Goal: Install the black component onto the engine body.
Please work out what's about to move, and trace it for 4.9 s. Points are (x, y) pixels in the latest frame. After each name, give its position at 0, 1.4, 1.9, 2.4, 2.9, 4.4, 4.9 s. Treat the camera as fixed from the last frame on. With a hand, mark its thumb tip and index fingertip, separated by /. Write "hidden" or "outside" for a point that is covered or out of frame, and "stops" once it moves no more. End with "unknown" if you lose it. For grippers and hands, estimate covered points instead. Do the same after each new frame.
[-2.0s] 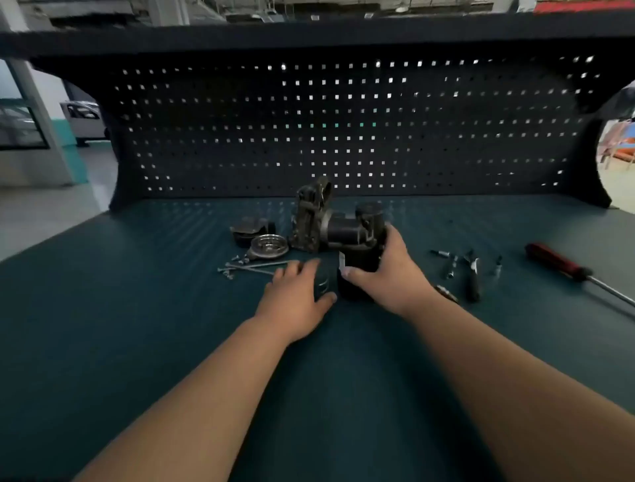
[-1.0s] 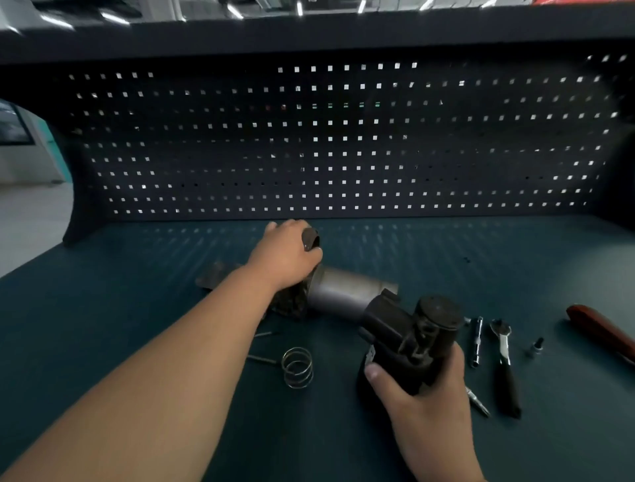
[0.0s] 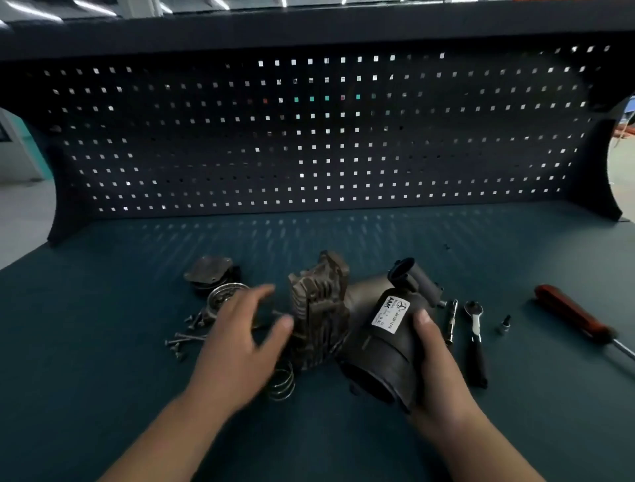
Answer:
black plastic cylindrical component: (389, 336) (369, 353) (364, 354) (389, 344) (363, 352) (333, 352) (341, 350)
metal coil spring: (281, 382) (306, 395) (301, 402) (295, 398) (286, 394) hidden (141, 305)
square metal cover plate: (207, 269) (207, 269) (207, 269) (207, 269) (207, 269) (210, 261) (170, 280)
left hand: (290, 316)/(280, 285) (297, 356)/(311, 357) (309, 351)/(310, 363) (308, 409)/(314, 361) (278, 360)/(302, 362) (221, 271)/(189, 274) (152, 278)/(147, 284)
right hand: (411, 314)/(368, 309) (389, 335)/(384, 316) (376, 325)/(372, 316) (411, 310)/(383, 315) (377, 321)/(348, 309) (318, 401)/(350, 309) (320, 401)/(346, 318)

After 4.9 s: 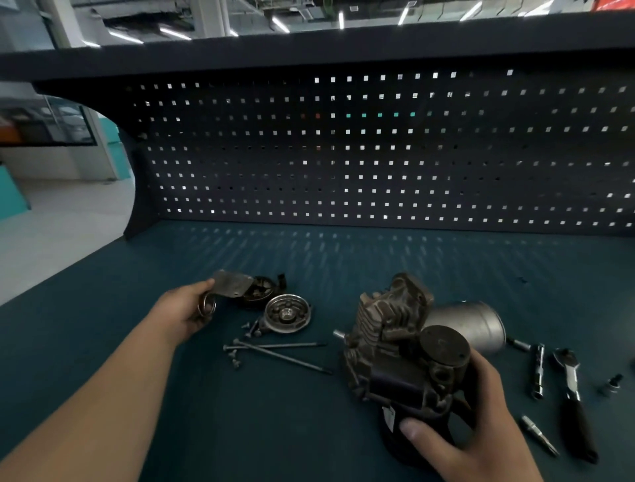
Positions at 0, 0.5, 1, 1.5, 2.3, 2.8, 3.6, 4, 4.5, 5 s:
black plastic cylindrical component: (419, 388) (421, 388) (423, 391) (423, 390) (421, 387) (421, 388) (528, 350) (528, 365) (530, 364) (474, 269)
metal engine body with silver cylinder: (412, 321) (412, 321) (412, 321) (412, 321) (412, 321) (412, 321) (405, 368) (403, 386) (384, 379) (371, 335)
metal coil spring: (205, 307) (196, 318) (217, 330) (191, 318) (112, 334) (58, 346) stops
square metal cover plate: (230, 284) (215, 284) (236, 301) (237, 313) (228, 325) stops
left hand: (215, 281)/(211, 286) (198, 290)/(199, 294) (219, 300)/(221, 298) (206, 304)/(197, 294) (145, 329)/(135, 313) (167, 324)/(145, 295) (424, 349)/(384, 279) (436, 322)/(397, 311) (450, 364)/(406, 369) (390, 302)/(365, 284)
right hand: (390, 442)/(429, 353) (393, 444)/(434, 354) (395, 437)/(437, 357) (397, 434)/(434, 354) (398, 440)/(431, 355) (388, 442)/(444, 351) (553, 325)/(518, 311) (571, 334)/(504, 324) (581, 336)/(508, 316) (498, 247)/(451, 237)

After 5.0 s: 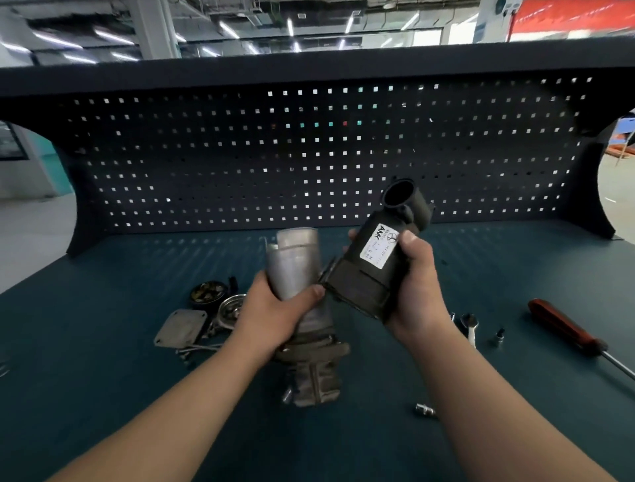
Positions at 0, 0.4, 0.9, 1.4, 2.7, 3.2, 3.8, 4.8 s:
black plastic cylindrical component: (377, 254) (403, 312) (407, 326) (402, 302) (367, 320) (356, 318) (342, 323) (336, 325)
metal engine body with silver cylinder: (304, 318) (306, 306) (311, 306) (291, 319) (291, 308) (291, 308) (288, 308) (291, 302)
left hand: (318, 288)/(296, 276) (329, 314)/(280, 258) (322, 308)/(290, 263) (301, 332)/(269, 274) (304, 319)/(274, 277) (303, 321)/(272, 277) (288, 313)/(275, 276) (281, 311)/(273, 278)
right hand: (391, 235)/(360, 230) (421, 284)/(385, 289) (424, 301)/(389, 296) (424, 268)/(391, 270) (356, 315)/(366, 291) (359, 321)/(356, 289) (317, 361)/(342, 294) (322, 362)/(327, 321)

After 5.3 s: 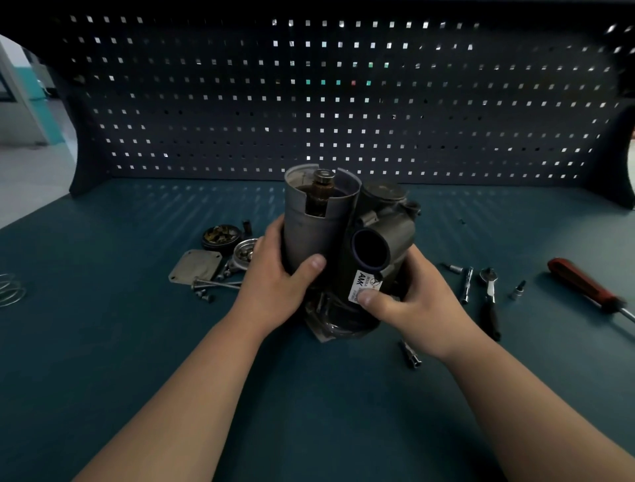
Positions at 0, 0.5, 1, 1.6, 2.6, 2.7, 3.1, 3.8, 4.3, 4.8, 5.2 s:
black plastic cylindrical component: (372, 256) (375, 255) (371, 258) (366, 258) (351, 263) (342, 263) (315, 266) (287, 273) (341, 245) (342, 238) (341, 239)
metal engine body with silver cylinder: (317, 238) (319, 236) (320, 238) (319, 232) (309, 216) (306, 198) (330, 191) (325, 212) (384, 217) (381, 232) (382, 236)
left hand: (321, 256)/(298, 213) (310, 241)/(299, 214) (313, 245)/(296, 213) (315, 244)/(298, 211) (307, 231)/(304, 216) (304, 229)/(304, 218) (266, 237)/(293, 224) (313, 330)/(287, 266) (350, 285)/(339, 237) (218, 252)/(218, 242) (220, 264)/(210, 274)
right hand: (356, 296)/(360, 254) (356, 284)/(371, 249) (359, 293)/(364, 258) (344, 294)/(363, 243) (390, 258)/(364, 246) (376, 262)/(356, 239) (334, 294)/(336, 251) (324, 227)/(318, 195) (395, 194)/(381, 192) (408, 194)/(382, 198) (399, 197)/(383, 201)

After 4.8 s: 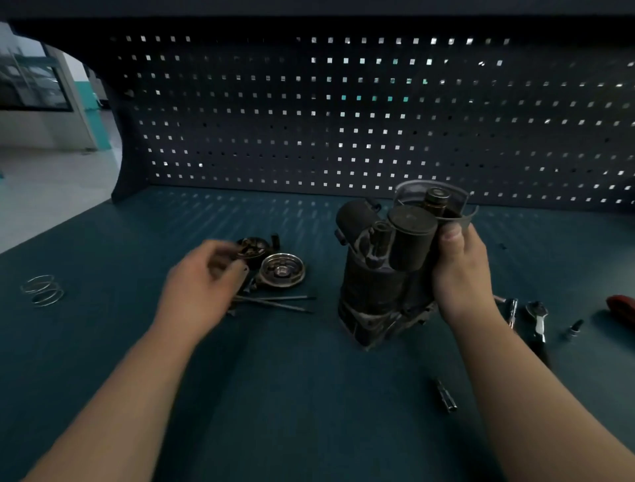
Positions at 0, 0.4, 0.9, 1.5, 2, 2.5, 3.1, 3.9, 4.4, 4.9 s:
black plastic cylindrical component: (380, 263) (377, 264) (378, 264) (375, 262) (373, 259) (375, 260) (376, 259) (373, 258) stops
short silver bolt: hidden hidden hidden (369, 331) (369, 320) (380, 319) (384, 308) (369, 314) (360, 311) (359, 309)
left hand: (247, 268)/(248, 257) (247, 278)/(236, 288) (251, 287)/(234, 286) (356, 327)/(366, 310) (370, 304)/(374, 289) (382, 303)/(387, 287) (383, 302)/(382, 296) (372, 317)/(366, 319) (352, 305)/(324, 293) (371, 308)/(357, 314)
right hand: (462, 222)/(425, 222) (446, 223)/(425, 225) (445, 222)/(423, 222) (442, 225)/(423, 225) (439, 222)/(422, 224) (442, 222)/(424, 222) (442, 222)/(424, 221) (438, 221)/(422, 220) (436, 226)/(423, 219) (431, 227)/(422, 217)

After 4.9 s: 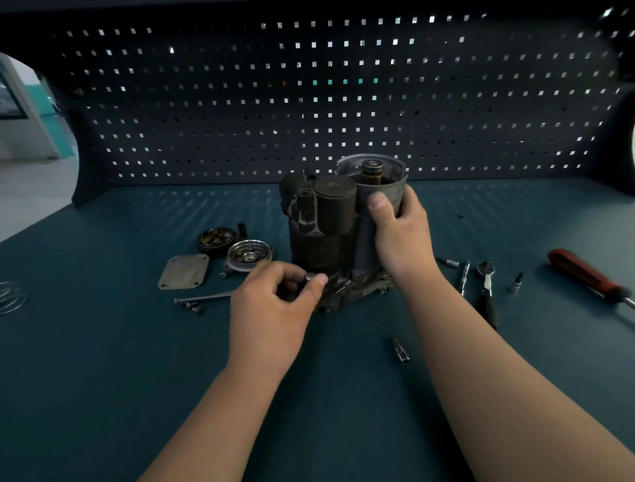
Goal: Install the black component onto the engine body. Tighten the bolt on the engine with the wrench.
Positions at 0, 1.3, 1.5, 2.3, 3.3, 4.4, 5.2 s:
black plastic cylindrical component: (319, 231) (360, 245) (359, 247) (381, 252) (324, 212) (327, 216) (354, 243)
metal engine body with silver cylinder: (365, 233) (352, 180) (353, 185) (351, 201) (298, 302) (323, 288) (317, 294)
short silver bolt: (311, 278) (390, 284) (391, 288) hidden hidden (307, 229) (342, 237)
left hand: (322, 276)/(309, 283) (355, 121)/(357, 116) (362, 156)/(379, 157) (327, 162)/(360, 179) (296, 163)/(338, 199) (311, 305)/(265, 233) (300, 289)/(287, 207)
right hand: (369, 195)/(368, 190) (387, 181)/(354, 201) (384, 183)/(358, 204) (372, 274)/(373, 241) (305, 181)/(347, 157) (347, 202)/(412, 153) (402, 277)/(396, 253)

